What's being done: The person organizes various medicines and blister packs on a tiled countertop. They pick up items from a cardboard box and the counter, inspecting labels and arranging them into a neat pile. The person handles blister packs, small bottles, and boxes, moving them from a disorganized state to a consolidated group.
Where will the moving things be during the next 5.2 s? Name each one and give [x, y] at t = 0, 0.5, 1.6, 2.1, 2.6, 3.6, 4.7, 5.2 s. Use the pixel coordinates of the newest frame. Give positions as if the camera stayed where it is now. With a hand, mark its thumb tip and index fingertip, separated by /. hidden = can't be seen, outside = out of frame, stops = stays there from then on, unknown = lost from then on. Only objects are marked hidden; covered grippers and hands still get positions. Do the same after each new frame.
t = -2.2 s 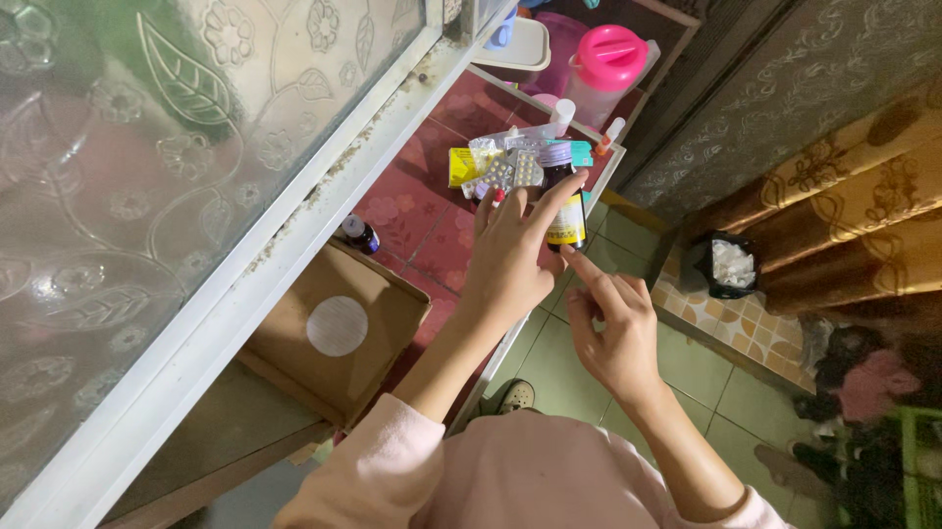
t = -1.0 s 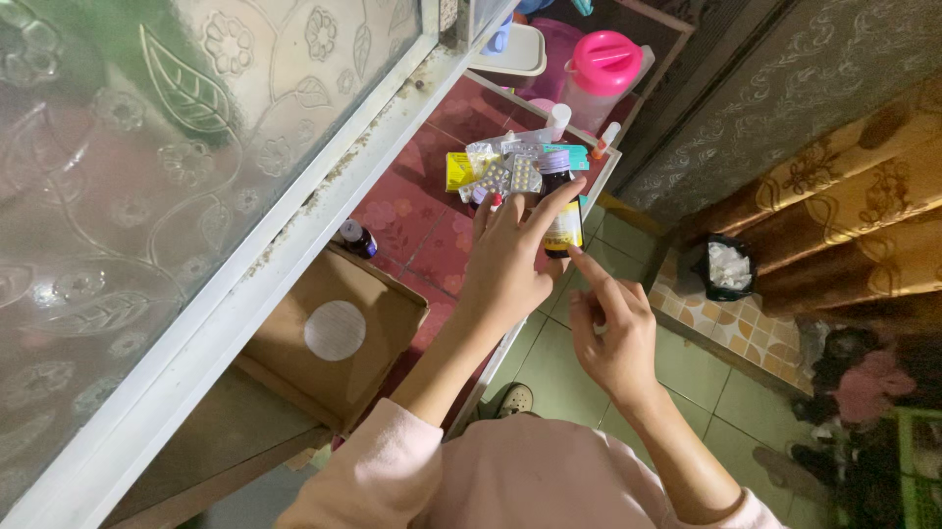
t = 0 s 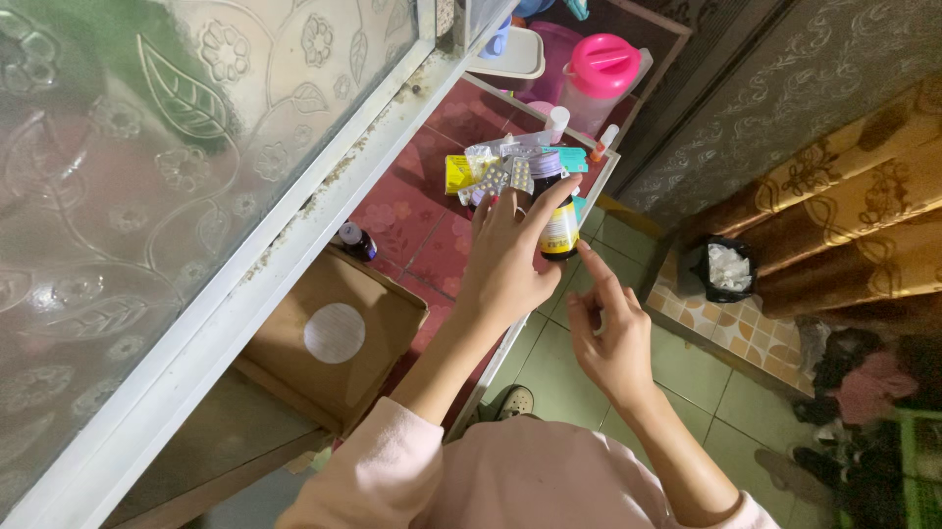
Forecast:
dark medicine bottle with yellow label: [555, 210] [557, 210] [551, 215] [549, 219] [516, 256] [389, 261] [375, 252] [375, 252]
left hand: [556, 261]/[573, 176] [540, 257]/[576, 177] [554, 260]/[563, 185] [553, 264]/[562, 191] [518, 298]/[527, 232] [414, 298]/[401, 254] [503, 250]/[500, 204] [476, 215]/[479, 199]
right hand: [575, 300]/[585, 246] [556, 308]/[554, 257] [568, 302]/[579, 249] [562, 302]/[563, 251] [533, 290]/[536, 259] [412, 274]/[397, 242] [505, 310]/[515, 267] [502, 312]/[514, 270]

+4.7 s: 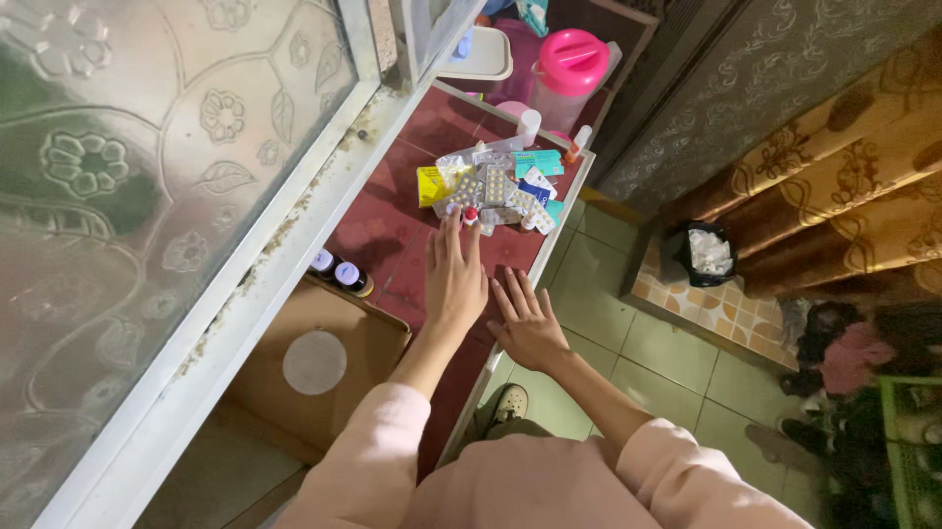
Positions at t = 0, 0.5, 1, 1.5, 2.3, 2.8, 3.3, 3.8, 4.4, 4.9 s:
small dark bottle with pink label: hidden hidden [478, 258] [502, 260] [504, 258] [503, 261] [503, 265] [504, 265] [506, 265] [515, 269]
left hand: [481, 267]/[473, 221] [452, 231]/[454, 214] [462, 235]/[468, 199] [483, 254]/[485, 207] [500, 290]/[495, 213] [500, 295]/[491, 210] [500, 290]/[499, 217] [509, 289]/[498, 216] [495, 295]/[498, 219] [504, 291]/[513, 217]
right hand: [490, 325]/[496, 280] [487, 328]/[495, 283] [480, 337]/[487, 282] [501, 283]/[513, 237] [501, 288]/[512, 241] [507, 286]/[509, 251] [501, 294]/[505, 243] [502, 295]/[510, 240] [504, 298]/[521, 241] [511, 293]/[513, 242]

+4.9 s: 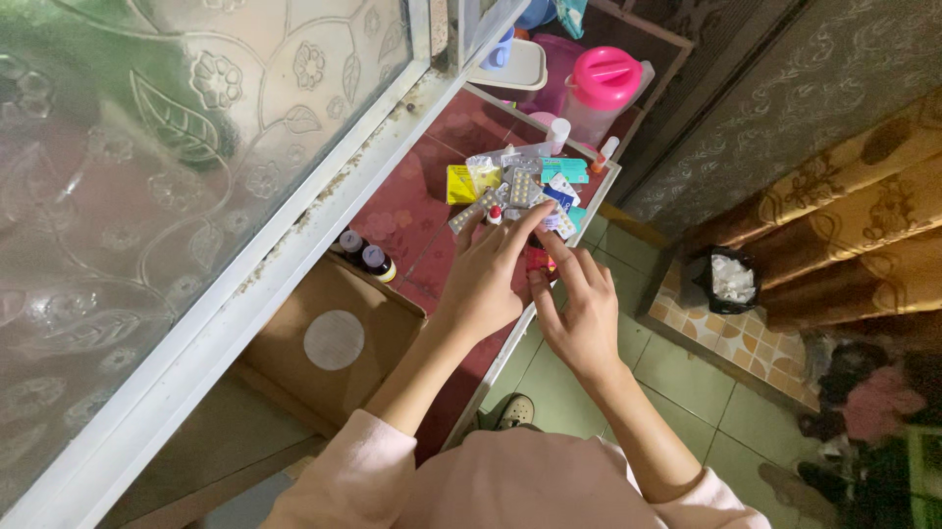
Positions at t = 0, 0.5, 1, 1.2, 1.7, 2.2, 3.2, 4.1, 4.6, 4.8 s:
small dark bottle with pink label: [543, 251] [542, 247] [544, 250] [545, 250] [545, 246] [546, 246] [541, 266] [527, 272] [514, 281] [508, 282]
left hand: [529, 276]/[546, 202] [538, 274]/[541, 199] [533, 277]/[543, 203] [525, 276]/[542, 203] [538, 278]/[542, 201] [535, 276]/[539, 200] [532, 313]/[528, 240] [531, 318]/[518, 283] [509, 327]/[498, 273] [498, 330]/[490, 282]
right hand: [536, 278]/[543, 227] [535, 277]/[564, 223] [537, 276]/[554, 224] [538, 278]/[549, 229] [536, 276]/[566, 227] [537, 275]/[568, 230] [532, 293]/[556, 254] [521, 297]/[534, 257] [510, 300]/[520, 268] [500, 303]/[512, 281]

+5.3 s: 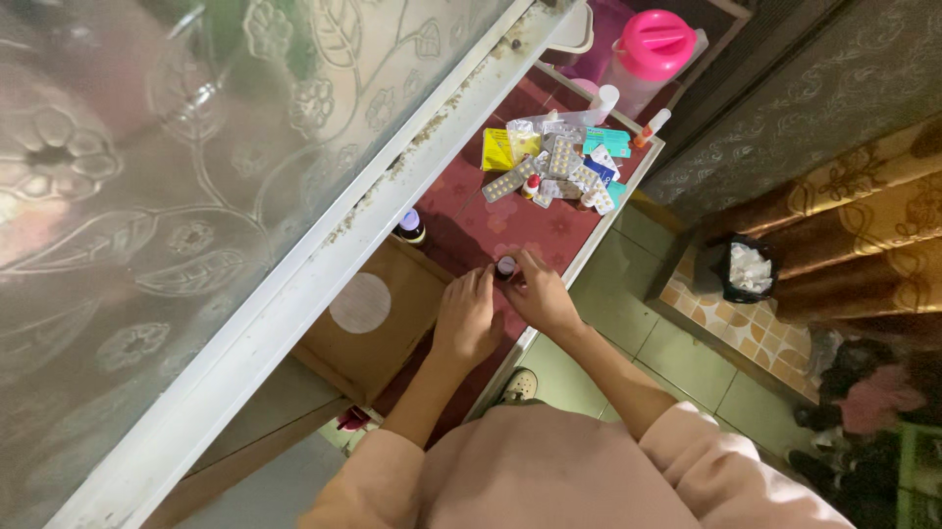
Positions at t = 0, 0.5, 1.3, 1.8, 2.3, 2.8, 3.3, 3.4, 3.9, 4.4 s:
small dark bottle with pink label: [506, 270] [454, 251] [430, 247] stops
clear bottle with white cap: [602, 104] [602, 104] [602, 104] [602, 104] [602, 104] [602, 104] [601, 101] [618, 72] [647, 143] [656, 206]
left hand: [498, 313]/[491, 266] [466, 317]/[456, 275] [486, 323]/[463, 276] [536, 311]/[543, 263] [540, 276]/[575, 228] [547, 278]/[581, 227] [542, 291]/[580, 229] [540, 281]/[579, 227] [562, 254]/[556, 219] [633, 229]/[637, 182]
right hand: [501, 282]/[505, 254] [460, 261]/[452, 238] [539, 282]/[541, 245] [552, 299]/[560, 263] [561, 295]/[565, 262] [610, 140]/[609, 115] [610, 112]/[595, 95] [620, 101]/[612, 78] [670, 143]/[680, 111] [685, 228]/[715, 184]

